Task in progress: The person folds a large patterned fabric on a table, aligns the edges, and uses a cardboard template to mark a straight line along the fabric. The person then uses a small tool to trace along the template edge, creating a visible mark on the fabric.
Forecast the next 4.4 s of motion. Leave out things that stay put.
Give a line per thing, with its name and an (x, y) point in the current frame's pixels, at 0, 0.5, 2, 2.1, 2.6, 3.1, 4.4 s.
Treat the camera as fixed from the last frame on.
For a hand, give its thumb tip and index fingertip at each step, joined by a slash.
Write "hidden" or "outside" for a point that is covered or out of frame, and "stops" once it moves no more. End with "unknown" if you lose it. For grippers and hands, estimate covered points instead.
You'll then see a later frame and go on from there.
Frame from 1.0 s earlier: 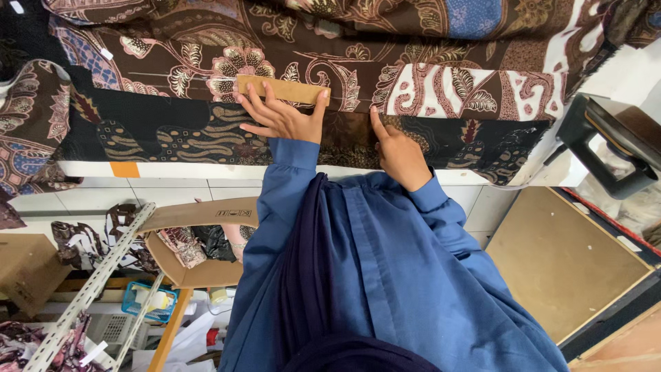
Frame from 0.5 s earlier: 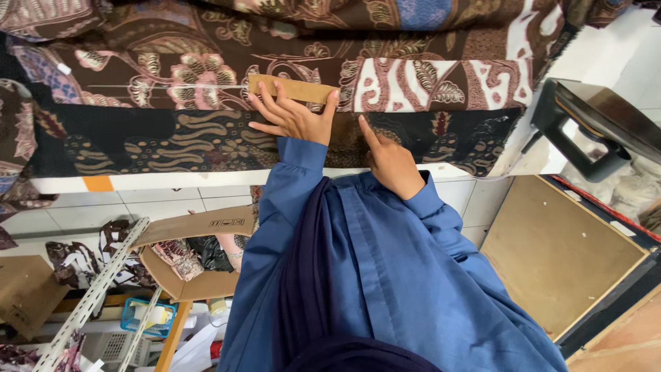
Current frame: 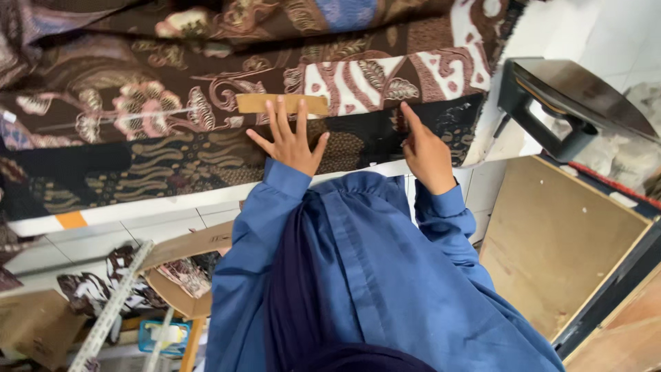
brown cardboard strip template: (283, 104) (355, 103) (382, 90) (388, 87) (397, 89) (417, 88) (418, 87)
left hand: (328, 134)/(300, 102) (369, 137)/(370, 102) (398, 140)/(409, 101) (402, 139)/(414, 101) (413, 135)/(427, 99) (429, 128)/(449, 97) (428, 122)/(450, 96)
right hand: (404, 147)/(403, 105) (423, 156)/(444, 110) (444, 132)/(462, 103) (447, 131)/(466, 103) (447, 127)/(463, 101) (448, 126)/(462, 99) (451, 121)/(468, 93)

